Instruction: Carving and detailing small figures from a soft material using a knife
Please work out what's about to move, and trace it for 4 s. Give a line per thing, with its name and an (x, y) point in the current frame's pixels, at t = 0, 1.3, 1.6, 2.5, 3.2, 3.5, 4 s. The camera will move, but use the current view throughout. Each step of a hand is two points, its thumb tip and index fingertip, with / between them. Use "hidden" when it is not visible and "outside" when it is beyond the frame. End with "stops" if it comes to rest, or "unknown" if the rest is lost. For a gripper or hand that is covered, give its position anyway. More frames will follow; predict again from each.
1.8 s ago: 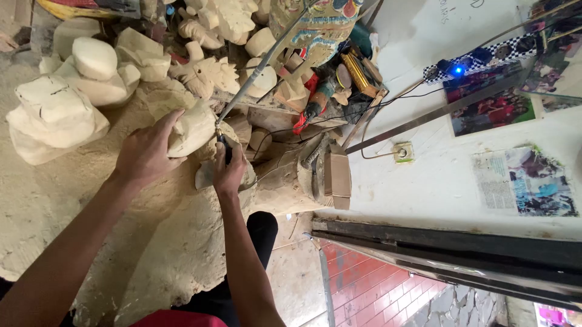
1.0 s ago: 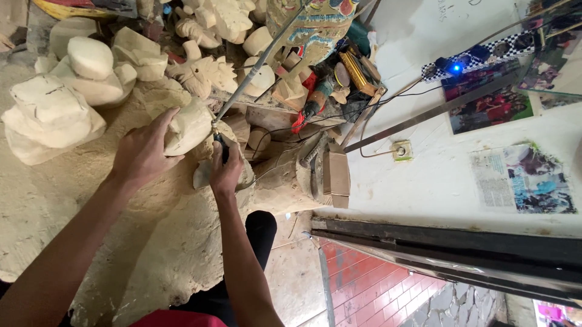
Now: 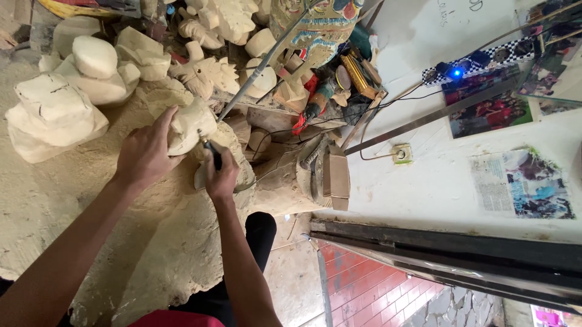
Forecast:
black corded rotary carving tool: (214, 154) (211, 151) (219, 146) (224, 146) stops
left hand: (182, 156)/(173, 105) (180, 152)/(185, 113) (179, 152)/(175, 113) (180, 151)/(183, 114) (180, 151)/(183, 116) (180, 159)/(183, 113) (181, 156)/(181, 110)
right hand: (208, 149)/(210, 144) (201, 147)/(205, 149) (214, 139)/(213, 144) (222, 140)/(219, 144) stops

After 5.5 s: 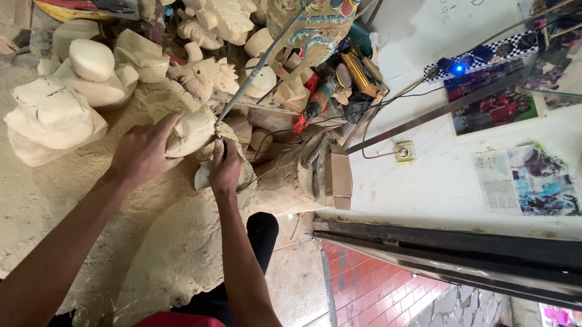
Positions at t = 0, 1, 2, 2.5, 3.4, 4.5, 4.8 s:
left hand: (180, 158)/(178, 116) (180, 160)/(178, 112) (180, 154)/(178, 115) (181, 150)/(177, 118) (193, 152)/(187, 114) (182, 145)/(181, 114) (185, 144)/(182, 115)

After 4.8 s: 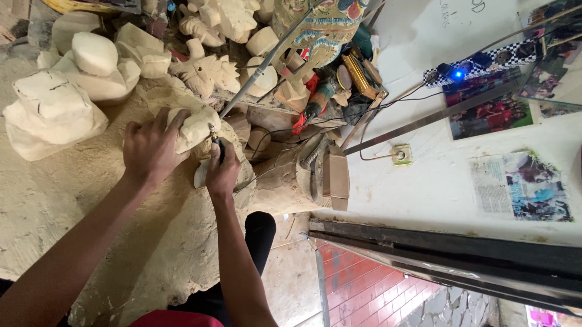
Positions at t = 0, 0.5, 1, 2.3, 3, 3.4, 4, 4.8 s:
black corded rotary carving tool: (219, 149) (219, 149) (209, 152) (221, 148) (231, 154) (217, 148) stops
left hand: (187, 141)/(185, 112) (185, 138)/(183, 109) (187, 141)/(185, 108) (185, 138)/(186, 111) (199, 150)/(188, 114) (191, 142)/(178, 106) stops
right hand: (215, 144)/(216, 141) (214, 144)/(214, 141) (205, 148)/(207, 143) (215, 143)/(217, 137) (228, 145)/(225, 146) (212, 143)/(211, 140) stops

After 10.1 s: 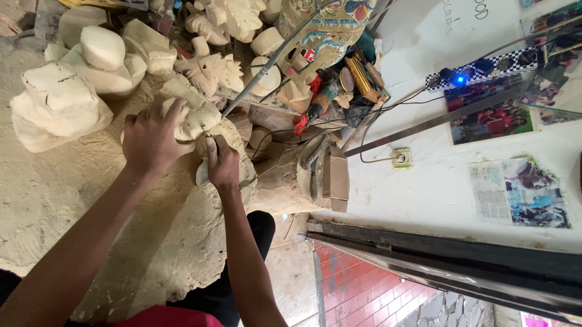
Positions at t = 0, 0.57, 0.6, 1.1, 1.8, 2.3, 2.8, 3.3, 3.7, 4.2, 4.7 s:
right hand: (208, 139)/(206, 144) (216, 142)/(219, 135) (218, 142)/(221, 134) (215, 139)/(221, 136) (215, 138)/(221, 137) (211, 143)/(217, 138) (206, 146)/(214, 143) (201, 149)/(207, 145) (208, 140)/(219, 149) (215, 138)/(222, 136) (214, 140)/(217, 136)

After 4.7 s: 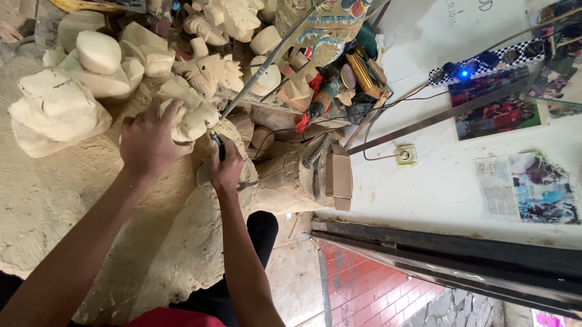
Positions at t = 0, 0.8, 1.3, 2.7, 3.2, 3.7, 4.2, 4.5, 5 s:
black corded rotary carving tool: (219, 145) (214, 147) (211, 151) (223, 144) (220, 149) (217, 151) (210, 156) (211, 155) (221, 150)
right hand: (212, 141)/(216, 136) (208, 145)/(211, 140) (202, 148)/(207, 144) (211, 142)/(218, 140) (210, 145)/(218, 150) (208, 151)/(212, 150) (201, 153)/(207, 155) (204, 155)/(210, 157) (212, 146)/(216, 142)

